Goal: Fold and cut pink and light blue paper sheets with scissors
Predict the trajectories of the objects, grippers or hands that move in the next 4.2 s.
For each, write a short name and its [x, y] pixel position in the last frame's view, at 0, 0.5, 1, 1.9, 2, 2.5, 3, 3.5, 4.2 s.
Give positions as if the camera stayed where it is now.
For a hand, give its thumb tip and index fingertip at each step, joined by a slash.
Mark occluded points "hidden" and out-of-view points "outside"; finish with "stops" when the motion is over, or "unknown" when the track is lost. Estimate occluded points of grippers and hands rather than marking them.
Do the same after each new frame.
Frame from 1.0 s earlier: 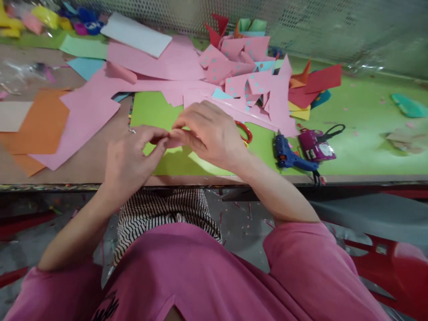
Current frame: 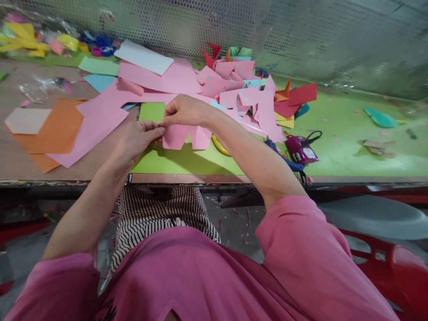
folded pink paper cutout: [186, 136] [184, 137] [182, 121] [182, 126] [182, 126] [183, 130] [180, 125] [177, 113] [173, 109]
left hand: [165, 130]/[163, 133] [163, 130]/[159, 132] [158, 117]/[155, 116] [168, 114]/[167, 115] [168, 116]/[166, 118] [167, 129]/[164, 124] [166, 124]/[163, 113] [159, 110]/[161, 103] [156, 109]/[153, 107]
right hand: [160, 124]/[168, 126] [156, 120]/[167, 125] [198, 109]/[202, 116] [172, 111]/[174, 116] [168, 107]/[172, 114] [163, 114]/[168, 120] [169, 115]/[173, 120] [193, 114]/[192, 109] [191, 106]/[191, 110]

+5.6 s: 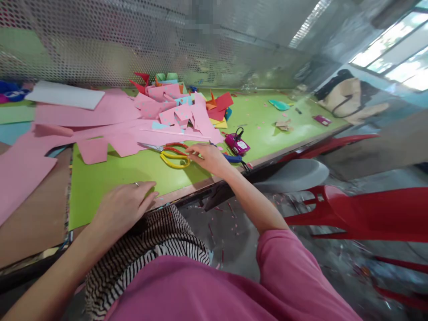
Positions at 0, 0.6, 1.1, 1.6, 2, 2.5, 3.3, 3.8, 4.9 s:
small light blue paper sheet: hidden [158, 124] [156, 112] [128, 182] [123, 180] [121, 182] [118, 164] [122, 185] [123, 189]
left hand: [153, 192]/[152, 187] [153, 206]/[153, 188] [154, 206]/[154, 189] [125, 208]/[123, 192] [124, 209]/[126, 204] [116, 206]/[116, 206] [66, 202]/[55, 188] [119, 211]/[123, 208] [116, 223]/[123, 218]
right hand: [190, 152]/[186, 151] [166, 127]/[159, 124] [158, 101]/[157, 104] [152, 194]/[145, 201] [143, 199]/[144, 198] [143, 196]/[144, 196] [144, 168]/[141, 168] [144, 197]/[141, 198] [150, 209]/[144, 206]

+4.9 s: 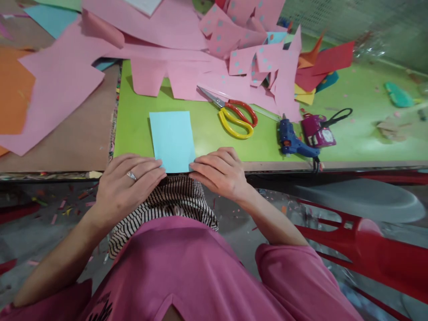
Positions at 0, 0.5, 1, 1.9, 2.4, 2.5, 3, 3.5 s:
small light blue paper sheet: [172, 142] [173, 142] [169, 129] [166, 148] [171, 153] [168, 155] [174, 141] [179, 133]
left hand: [159, 175]/[168, 173] [159, 173]/[164, 173] [170, 167]/[172, 157] [155, 177]/[158, 164] [151, 176]/[155, 169] [152, 176]/[157, 170] [160, 159]/[162, 158] [177, 151]/[173, 154]
right hand: [192, 174]/[188, 168] [192, 168]/[190, 167] [194, 162]/[188, 163] [188, 176]/[187, 163] [191, 176]/[190, 170] [192, 176]/[189, 172] [193, 158]/[190, 157] [194, 150]/[193, 153]

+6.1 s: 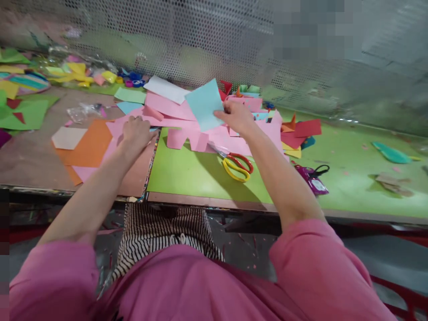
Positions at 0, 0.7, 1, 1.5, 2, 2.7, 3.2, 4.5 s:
small light blue paper sheet: [205, 105] [198, 124] stops
long light blue paper sheet: [153, 130] [153, 134] [153, 133] [153, 132] [157, 142] [164, 161] [187, 180] [193, 162]
left hand: [153, 130]/[146, 127] [149, 139]/[147, 145] [142, 129]/[141, 129] [144, 136]/[145, 139] unknown
right hand: [213, 114]/[215, 115] [184, 157]/[180, 146] [182, 155]/[178, 141] [184, 172]/[180, 161] [193, 176]/[187, 166] [197, 190]/[190, 178] [208, 202]/[205, 202] [207, 184]/[201, 181]

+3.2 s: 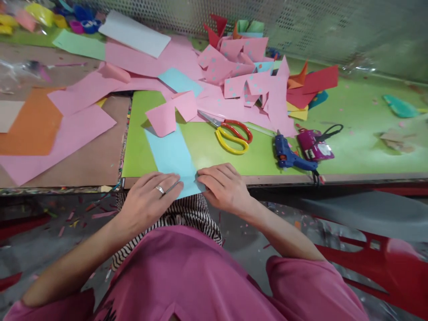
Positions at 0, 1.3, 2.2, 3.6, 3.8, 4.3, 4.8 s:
long light blue paper sheet: [173, 159] [178, 135] stops
left hand: [172, 187]/[182, 183] [178, 168]/[175, 165] [172, 165]/[165, 165] [174, 182]/[191, 170] [174, 183]/[190, 170] [161, 186]/[182, 167] [155, 185]/[174, 167]
right hand: [200, 181]/[197, 181] [198, 160]/[191, 157] [191, 166]/[193, 167] [193, 166]/[196, 163] [203, 166]/[195, 163] [198, 175]/[185, 169] [199, 174]/[186, 169]

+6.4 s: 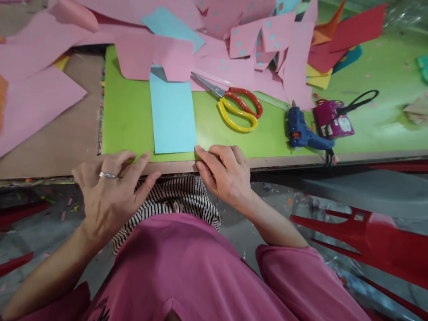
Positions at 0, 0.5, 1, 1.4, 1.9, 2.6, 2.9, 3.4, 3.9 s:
long light blue paper sheet: [173, 112] [173, 114] [171, 115] [174, 116] [178, 116] [180, 147] [181, 150] [182, 149] [186, 137]
red and yellow scissors: [233, 103] [233, 103] [233, 103] [227, 99] [249, 114] [214, 221] [215, 227] [216, 226] [209, 215]
left hand: [147, 176]/[149, 150] [174, 168]/[180, 145] [160, 179]/[162, 150] [174, 154]/[172, 144] [188, 155]/[178, 157] [170, 168]/[154, 164] [161, 165]/[147, 166] [164, 169]/[145, 165] [165, 160]/[151, 126]
right hand: [198, 163]/[194, 148] [188, 170]/[184, 148] [189, 168]/[188, 148] [231, 119]/[228, 98] [261, 126]/[264, 120] [201, 255]/[197, 223] [210, 278]/[198, 227] [218, 283]/[203, 227] [198, 254]/[199, 220]

